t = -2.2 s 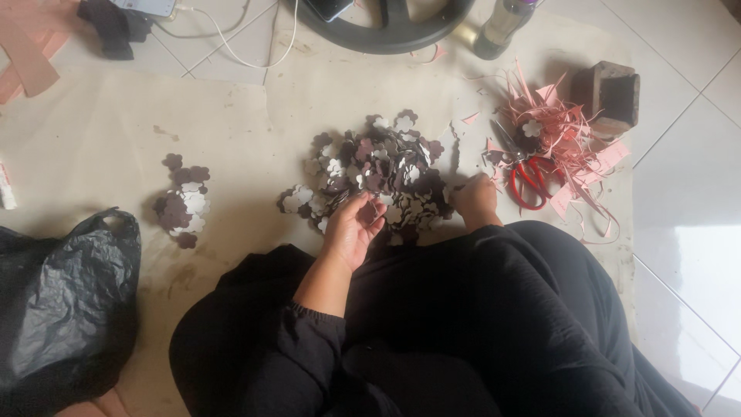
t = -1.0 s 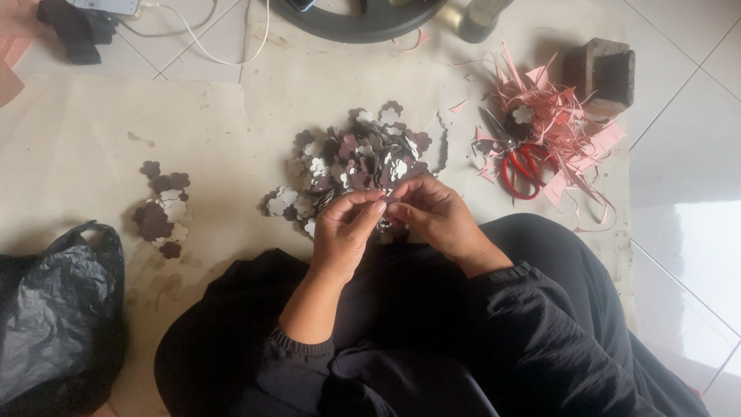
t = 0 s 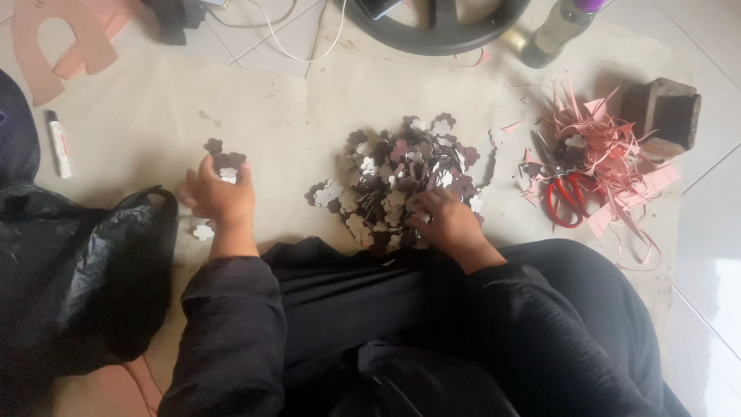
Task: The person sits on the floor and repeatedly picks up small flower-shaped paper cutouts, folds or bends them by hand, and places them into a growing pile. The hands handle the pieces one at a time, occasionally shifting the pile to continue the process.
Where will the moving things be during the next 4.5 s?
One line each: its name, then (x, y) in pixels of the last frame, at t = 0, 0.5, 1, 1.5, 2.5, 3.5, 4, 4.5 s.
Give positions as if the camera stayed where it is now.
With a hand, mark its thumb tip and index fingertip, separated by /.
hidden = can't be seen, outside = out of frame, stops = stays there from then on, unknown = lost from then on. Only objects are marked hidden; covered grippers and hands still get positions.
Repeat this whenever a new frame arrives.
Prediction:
handful of brown and white flower cutouts: hidden hidden (376, 192) (421, 216) (407, 190) (406, 196) stops
left hand: (253, 152)/(207, 140) (378, 223)/(384, 177) (388, 200)/(383, 181) (419, 227)/(431, 207) (400, 186)/(414, 173) (402, 197)/(411, 186) (399, 197)/(410, 186) (392, 197)/(400, 189)
right hand: (411, 216)/(413, 197) (408, 226)/(409, 200) (419, 216)/(419, 196) (437, 231)/(435, 208) (404, 214)/(416, 198) (421, 202)/(424, 197) stops

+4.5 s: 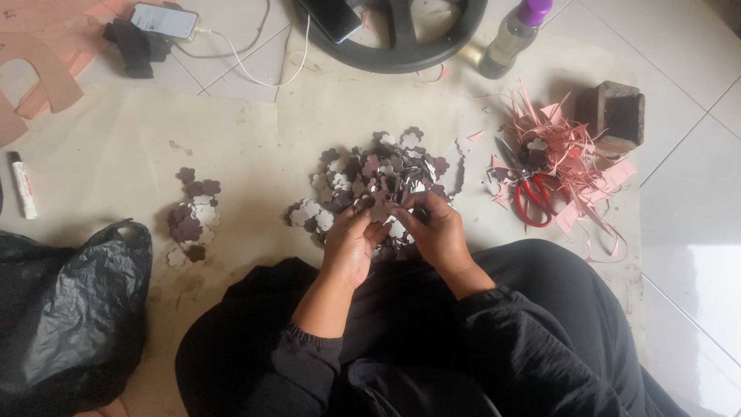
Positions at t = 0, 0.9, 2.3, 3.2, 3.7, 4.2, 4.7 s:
brown and white flower cutout: hidden hidden (409, 188) (391, 200) (423, 228) (516, 185) hidden
left hand: (367, 210)/(375, 201) (364, 202)/(373, 186) (367, 210)/(366, 196) (400, 223)/(405, 224) (396, 215)/(397, 218) (384, 212)/(380, 215) (390, 217)/(390, 216)
right hand: (393, 214)/(400, 208) (402, 206)/(396, 200) (414, 194)/(409, 195) (396, 209)/(390, 202) (433, 231)/(437, 239) (506, 176)/(513, 168) (419, 211)/(417, 199)

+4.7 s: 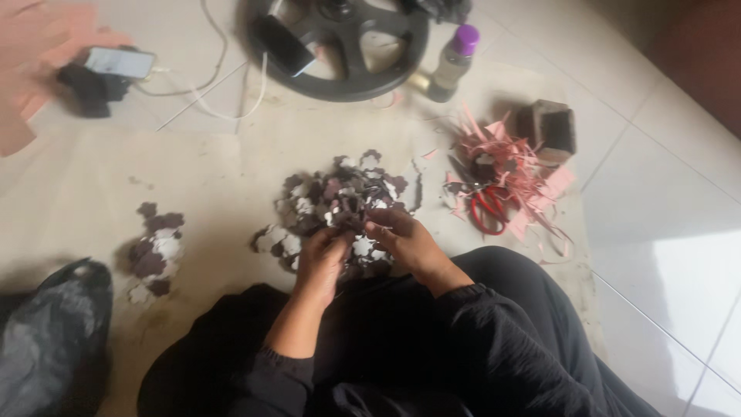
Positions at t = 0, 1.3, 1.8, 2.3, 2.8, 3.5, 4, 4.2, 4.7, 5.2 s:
handful of brown and white flower cutouts: hidden (321, 240) (348, 230) (342, 232) (342, 231) (341, 232) (329, 233) (324, 232) (328, 234) (330, 233)
left hand: (348, 235)/(348, 234) (307, 226)/(321, 215) (337, 239)/(338, 212) (342, 245)/(338, 217) (341, 240)/(334, 221) (341, 240)/(327, 221) (333, 237)/(316, 222) (327, 237)/(310, 221) (330, 237)/(313, 221) (316, 241)/(321, 212)
right hand: (375, 228)/(373, 216) (361, 235)/(363, 225) (352, 247)/(360, 237) (352, 243)/(348, 221) (355, 237)/(357, 229) (362, 228)/(366, 226) (360, 231)/(359, 233) (355, 229)/(350, 235) (352, 234)/(348, 233) (368, 224)/(356, 227)

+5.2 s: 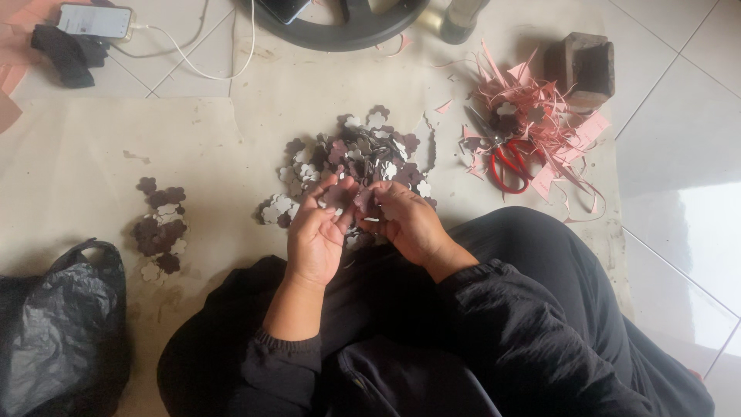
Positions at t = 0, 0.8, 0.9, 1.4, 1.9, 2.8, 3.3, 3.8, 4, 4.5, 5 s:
left hand: (330, 209)/(333, 177) (347, 203)/(350, 177) (348, 202)/(349, 176) (340, 202)/(347, 177) (352, 206)/(349, 174) (342, 203)/(346, 181) (356, 206)/(349, 183) (328, 190)/(344, 190) (322, 195)/(338, 186) (332, 194)/(345, 186) (320, 193)/(335, 181)
right hand: (385, 188)/(372, 192) (400, 184)/(399, 182) (394, 186)/(392, 183) (365, 206)/(364, 188) (365, 207)/(357, 189) (380, 188)/(376, 188) (371, 197)/(368, 196) (370, 200)/(367, 199) (391, 190)/(386, 188) (367, 200)/(364, 196) (361, 202)/(357, 213)

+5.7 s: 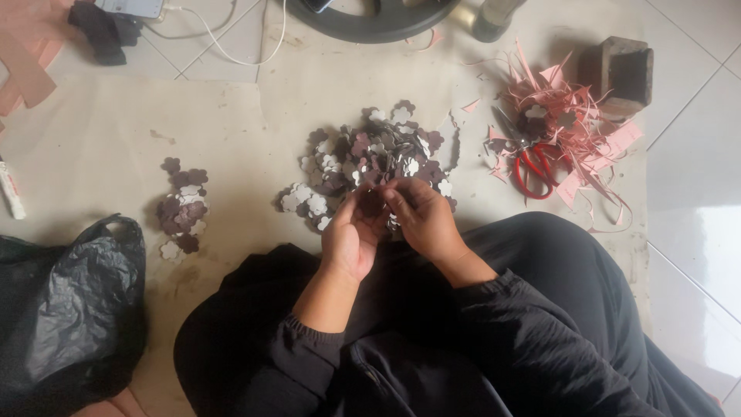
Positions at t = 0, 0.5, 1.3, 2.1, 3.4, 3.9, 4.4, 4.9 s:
handful of brown and white flower cutouts: (372, 202) (382, 199) (371, 200) (345, 197) (182, 202) stops
handful of brown and white flower cutouts: hidden hidden hidden hidden hidden (362, 201) (374, 223) (365, 192)
left hand: (349, 192)/(368, 182) (346, 191)/(358, 171) (344, 194)/(352, 177) (298, 174)/(314, 177) (321, 215)/(295, 194) (370, 213)/(352, 184) (358, 202)/(390, 198) (340, 175)/(366, 160)
right hand: (390, 193)/(384, 187) (407, 180)/(384, 177) (395, 184)/(381, 176) (353, 222)/(350, 218) (364, 185)/(391, 141) (394, 170)/(394, 152) (388, 228)/(372, 201) (407, 211)/(404, 193)

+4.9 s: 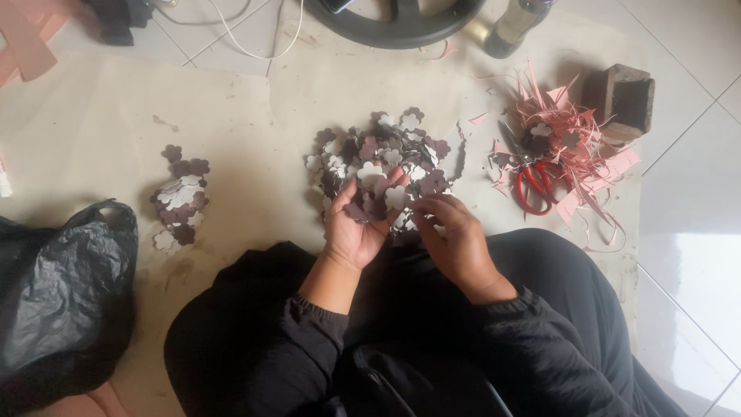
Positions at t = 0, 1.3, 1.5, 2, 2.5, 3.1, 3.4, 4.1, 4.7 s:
handful of brown and white flower cutouts: (375, 197) (375, 198) (374, 205) (370, 216) (387, 203) (382, 193) stops
brown and white flower cutout: hidden (410, 178) (418, 191) (541, 145) (536, 130) stops
left hand: (351, 178)/(378, 165) (361, 182)/(382, 173) (359, 187)/(382, 180) (360, 196)/(380, 190) (387, 190)/(401, 186) (378, 189)/(380, 187) (380, 194)/(382, 191) (383, 195)/(380, 182) (372, 182)/(378, 181)
right hand: (417, 220)/(415, 201) (410, 186)/(415, 172) (421, 206)/(424, 200) (541, 159)/(546, 150) (396, 194)/(399, 180) (404, 198)/(395, 190) (401, 190)/(403, 177) (405, 187)/(401, 174) (395, 188)/(384, 187)

